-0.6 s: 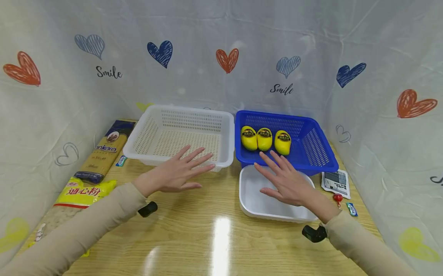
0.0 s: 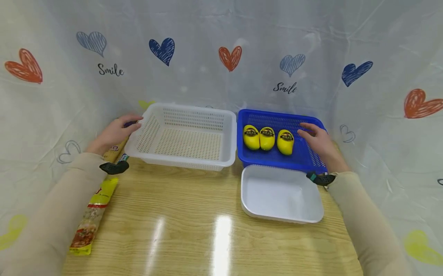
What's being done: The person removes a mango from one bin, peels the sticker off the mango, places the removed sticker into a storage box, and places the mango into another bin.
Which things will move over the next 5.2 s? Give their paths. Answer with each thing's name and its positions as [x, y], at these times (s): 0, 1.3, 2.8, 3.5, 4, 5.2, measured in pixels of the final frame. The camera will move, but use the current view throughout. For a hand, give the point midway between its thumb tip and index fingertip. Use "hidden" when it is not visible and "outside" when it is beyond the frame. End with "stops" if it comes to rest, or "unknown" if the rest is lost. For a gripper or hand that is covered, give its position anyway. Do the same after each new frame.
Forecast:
yellow mango: [285, 143] [284, 143] [222, 188] [204, 197] stops
black and gold sticker: [287, 136] [287, 137] [222, 182] [204, 191] stops
left hand: [141, 122] [134, 132] [134, 132] [134, 133] [132, 129] [201, 191]
right hand: [298, 127] [283, 139] [220, 186] [200, 194] [203, 193] [206, 186]

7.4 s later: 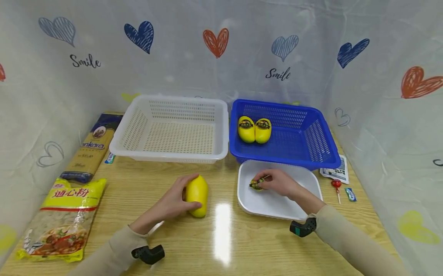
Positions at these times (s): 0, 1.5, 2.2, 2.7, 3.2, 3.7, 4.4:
yellow mango: [197, 195] [199, 192] [199, 192] [201, 194] [197, 163] [194, 136] [189, 143]
left hand: [199, 189] [201, 186] [178, 174] [121, 134] [119, 137] stops
right hand: [255, 185] [245, 182] [201, 191] [196, 196] [194, 161] [189, 132] [183, 142]

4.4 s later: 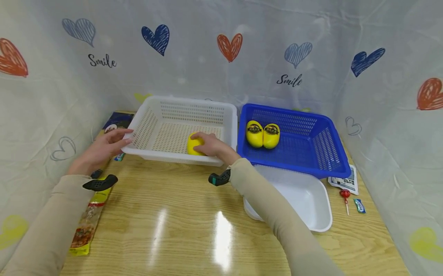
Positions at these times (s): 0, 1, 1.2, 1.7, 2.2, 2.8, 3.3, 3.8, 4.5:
yellow mango: [271, 136] [271, 136] [271, 136] [271, 136] [271, 136] [272, 138] [274, 137] [269, 132] [210, 207]
black and gold sticker: [272, 130] [272, 130] [272, 130] [272, 130] [272, 130] [272, 131] [272, 131] [266, 124] [204, 201]
right hand: [191, 144] [236, 138] [259, 134] [272, 129] [269, 131] [268, 134] [270, 132] [265, 131] [206, 207]

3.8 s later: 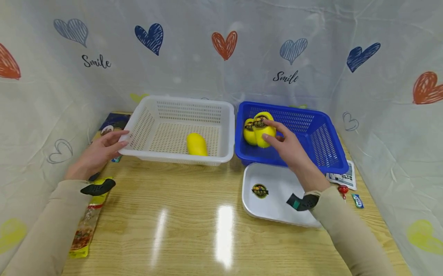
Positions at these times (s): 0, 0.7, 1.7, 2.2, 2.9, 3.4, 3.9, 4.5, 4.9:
yellow mango: [264, 130] [207, 206] [209, 188] [207, 187] stops
black and gold sticker: [261, 122] [200, 201] [205, 182] [204, 182] [201, 183] [200, 183] [200, 181] [263, 180] [279, 189]
left hand: [125, 136] [125, 137] [169, 173] [202, 185] stops
right hand: [262, 129] [204, 206] [207, 190] [207, 187] [206, 180] [202, 181] [204, 179] [264, 178] [278, 188]

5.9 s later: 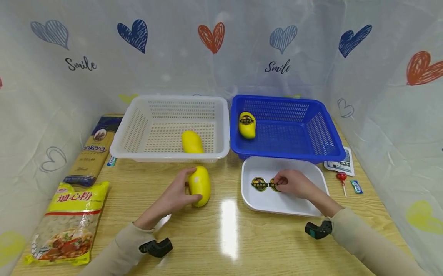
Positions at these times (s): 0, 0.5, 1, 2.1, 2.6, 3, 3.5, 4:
yellow mango: [199, 186] [203, 186] [204, 187] [204, 192] [202, 162] [201, 134] [200, 137] [199, 142]
left hand: [197, 183] [200, 184] [201, 184] [132, 142] [116, 138] stops
right hand: [275, 186] [253, 182] [246, 181] [198, 193] [197, 159] [194, 130] [192, 133] [191, 137]

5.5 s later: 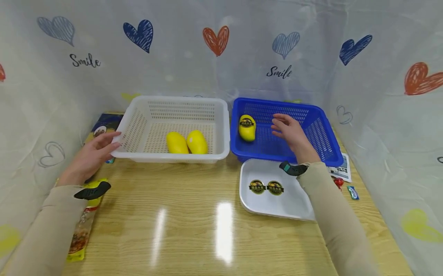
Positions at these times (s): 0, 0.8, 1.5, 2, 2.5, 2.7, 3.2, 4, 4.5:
yellow mango: [247, 128] [247, 128] [249, 129] [253, 125] [247, 144] [234, 165] [205, 197] [198, 190] [197, 191]
left hand: [117, 137] [117, 138] [117, 137] [117, 137] [117, 138] [117, 138] [117, 138] [182, 185] [195, 188]
right hand: [272, 117] [245, 126] [247, 126] [250, 123] [246, 144] [233, 165] [201, 197] [200, 186] [200, 186]

